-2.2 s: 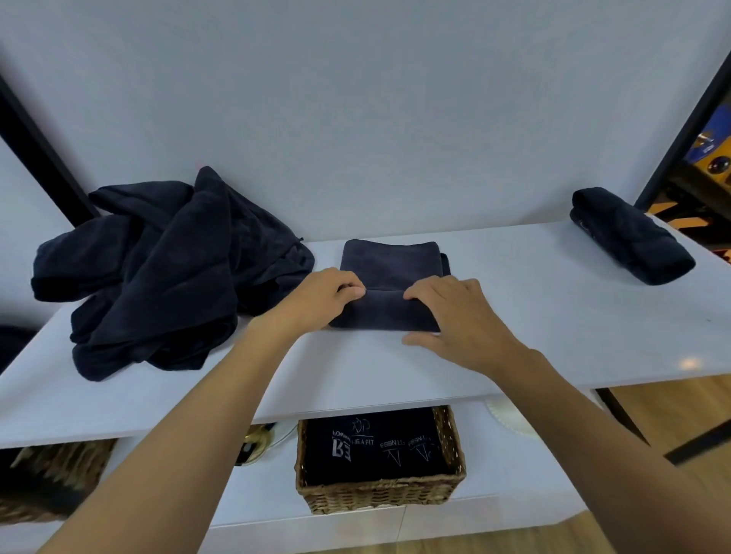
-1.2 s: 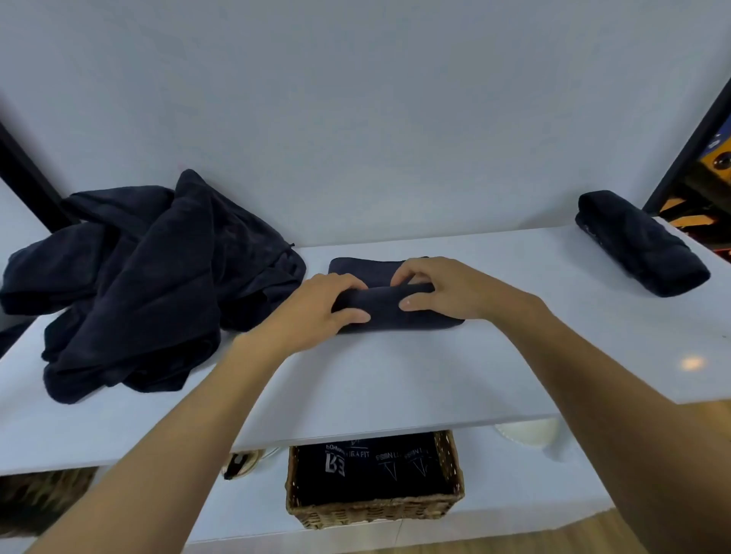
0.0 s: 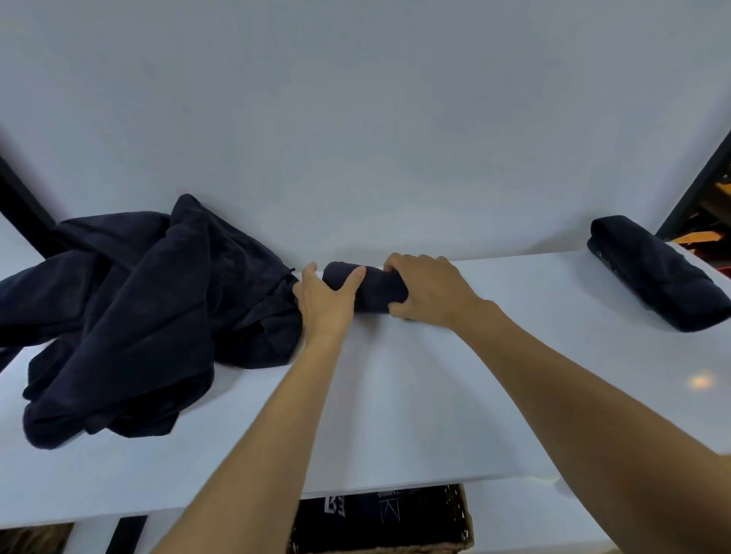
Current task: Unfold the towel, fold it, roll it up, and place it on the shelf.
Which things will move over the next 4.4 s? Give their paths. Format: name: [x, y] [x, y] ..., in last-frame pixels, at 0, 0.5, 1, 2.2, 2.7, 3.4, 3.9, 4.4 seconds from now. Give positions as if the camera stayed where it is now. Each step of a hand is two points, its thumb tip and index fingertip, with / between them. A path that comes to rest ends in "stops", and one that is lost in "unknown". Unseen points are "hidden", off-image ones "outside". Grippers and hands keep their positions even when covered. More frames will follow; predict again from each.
dark navy towel: [375, 288] [502, 278] [626, 260] [582, 304] stops
dark navy towel: [251, 297] [251, 297] [251, 297] [251, 297] [250, 279] [252, 258] [272, 263] [303, 190]
dark navy towel: [143, 326] [143, 326] [143, 326] [143, 326] [143, 326] [143, 326] [143, 326] [249, 375]
left hand: [362, 266]/[318, 260] [488, 253]/[474, 264] [593, 277]/[596, 275] [288, 292]/[298, 304] [177, 375]/[192, 350] [191, 238]/[194, 261] [274, 164]/[269, 193] outside
right hand: [392, 302]/[390, 273] [492, 267]/[494, 276] [609, 294]/[624, 268] [305, 316]/[300, 282] [266, 339]/[257, 332] [236, 178]/[255, 193] [250, 87]/[279, 100] [277, 43]/[320, 67]

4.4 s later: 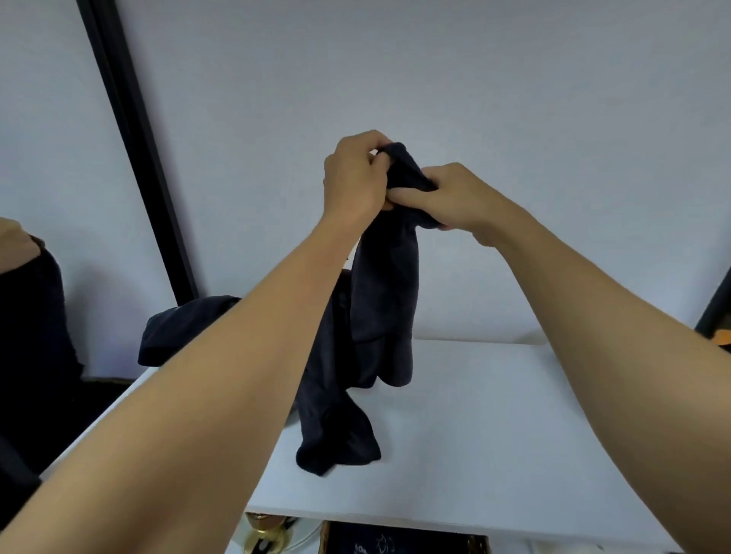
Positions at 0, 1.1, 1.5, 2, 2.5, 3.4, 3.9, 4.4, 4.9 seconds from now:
dark navy towel: [386, 274] [471, 319] [461, 323] [453, 325] [448, 310] [444, 280] [422, 325] [427, 339] [439, 321]
dark navy towel: [331, 400] [319, 423] [319, 423] [320, 427] [290, 472] stops
dark navy towel: hidden [352, 323] [258, 266] [220, 307] stops
left hand: [373, 161]/[399, 160] [327, 310]/[328, 301] [206, 228]/[207, 218] [332, 395]/[322, 383] [460, 227]/[448, 219] [402, 136]/[430, 127] [423, 165]/[428, 155] [396, 198]/[411, 203] [387, 237]/[378, 226]
right hand: [390, 197]/[411, 208] [492, 244]/[489, 255] [466, 245]/[468, 261] [452, 247]/[450, 262] [443, 215]/[444, 217] [417, 187]/[414, 148] [435, 165]/[423, 124] [440, 214]/[415, 176] [507, 187]/[483, 198]

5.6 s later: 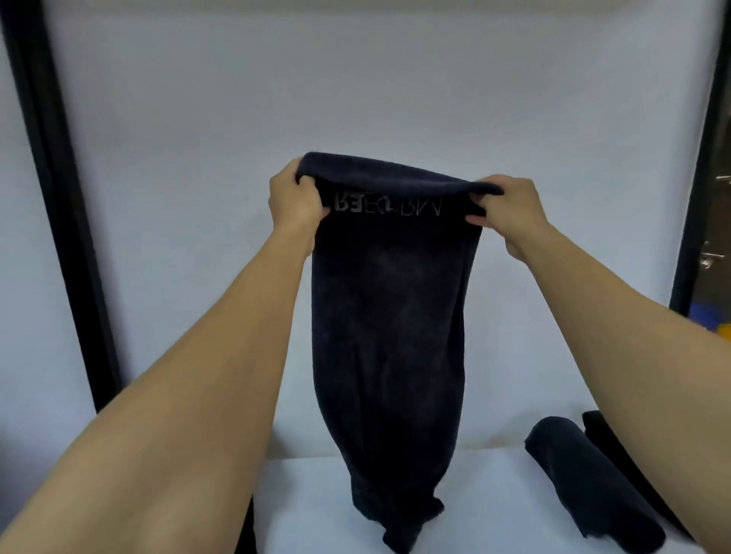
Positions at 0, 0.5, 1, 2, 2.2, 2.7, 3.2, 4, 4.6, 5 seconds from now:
dark navy towel: [391, 331] [382, 299] [397, 510] [402, 539] [395, 461] [415, 433] [435, 438] [414, 402] [397, 388] [394, 374]
left hand: [303, 188]/[326, 164] [260, 141]/[269, 168] [323, 369]/[311, 370] [320, 551]/[316, 542] [309, 416]/[303, 421] [316, 312]/[306, 288] [311, 332]/[303, 330] [289, 280]/[289, 288] [279, 274]/[265, 264] [284, 273]/[282, 268]
right hand: [476, 198]/[466, 195] [485, 191]/[475, 197] [485, 387]/[469, 371] outside [496, 420]/[491, 409] [572, 271]/[544, 270] [571, 296]/[540, 281] [561, 281]/[554, 256] [524, 275]/[528, 269] [511, 275]/[511, 262]

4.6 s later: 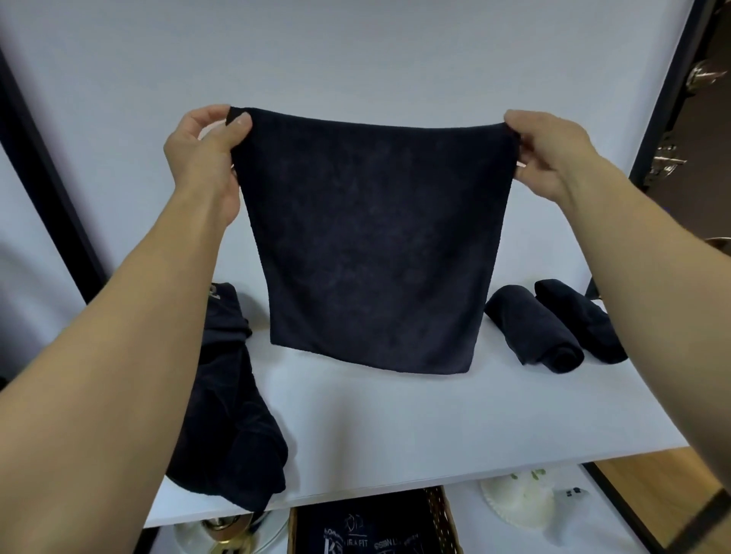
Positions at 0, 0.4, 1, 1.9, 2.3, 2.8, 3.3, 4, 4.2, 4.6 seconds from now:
dark navy towel: [375, 242] [372, 236] [391, 307] [397, 391] [391, 367] [387, 381] [372, 397] [374, 418] stops
left hand: [251, 123]/[235, 113] [256, 131]/[254, 125] [249, 249]/[245, 237] [314, 343]/[306, 342] [330, 300]/[319, 289] [316, 330]/[323, 311] [373, 439]/[365, 432] [335, 448]/[337, 455] [341, 444]/[340, 446] [337, 442]/[320, 432]
right hand: [499, 128]/[504, 122] [487, 135]/[489, 121] [521, 218]/[522, 218] [472, 343]/[477, 339] [462, 363]/[484, 368] [434, 400]/[440, 392] [414, 435]/[407, 433] [424, 441]/[451, 461] [430, 448]/[429, 420] [419, 496]/[405, 458]

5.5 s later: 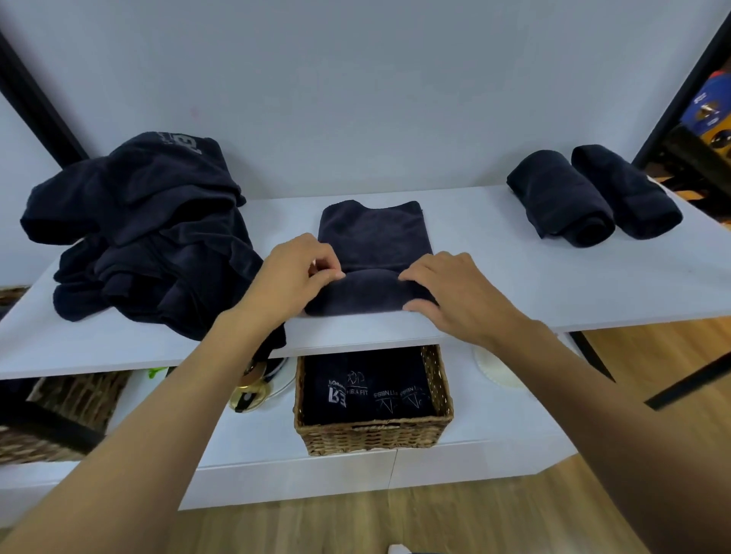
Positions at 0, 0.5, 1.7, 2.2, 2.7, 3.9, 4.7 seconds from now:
dark navy towel: [372, 263] [379, 237] [373, 196] [363, 183] [471, 169] [501, 153] [517, 160]
dark navy towel: [194, 283] [194, 283] [194, 283] [194, 283] [194, 283] [194, 283] [236, 313]
left hand: [345, 270]/[338, 275] [352, 286]/[357, 267] [358, 208]/[348, 204] [359, 197]/[348, 189] [447, 157]/[461, 175] [486, 187]/[484, 197] [221, 281]/[218, 237]
right hand: [406, 298]/[399, 274] [411, 276]/[407, 262] [388, 213]/[399, 229] [380, 227]/[382, 193] [471, 172]/[487, 177] [502, 179]/[506, 163] [238, 267]/[234, 260]

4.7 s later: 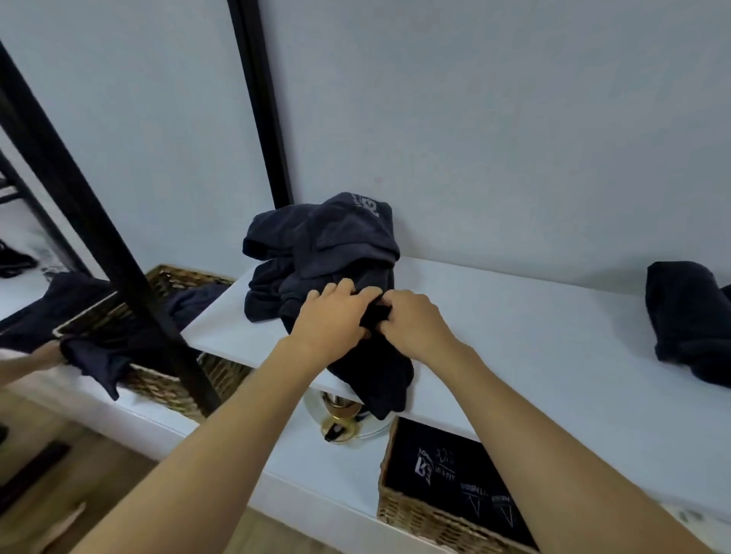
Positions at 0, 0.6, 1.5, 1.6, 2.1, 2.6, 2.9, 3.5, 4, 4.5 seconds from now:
dark navy towel: [371, 360] [392, 282] [543, 195] [532, 214] [446, 232] [510, 240] [541, 249] [527, 254] [514, 245] [543, 264]
left hand: [366, 326]/[373, 288] [408, 97]/[418, 103] [503, 37]/[481, 49] [482, 54]/[478, 62] [507, 97]/[494, 91] [528, 138]/[528, 132] [563, 103]/[559, 118] [512, 87]/[504, 95] [439, 104]/[441, 100] [641, 103]/[629, 95]
right hand: [383, 319]/[380, 311] [432, 187]/[426, 184] outside outside [561, 245]/[557, 251] [573, 90]/[549, 105] [634, 88]/[654, 62] [563, 193]/[559, 181] [587, 210]/[580, 230] [597, 70]/[604, 69]

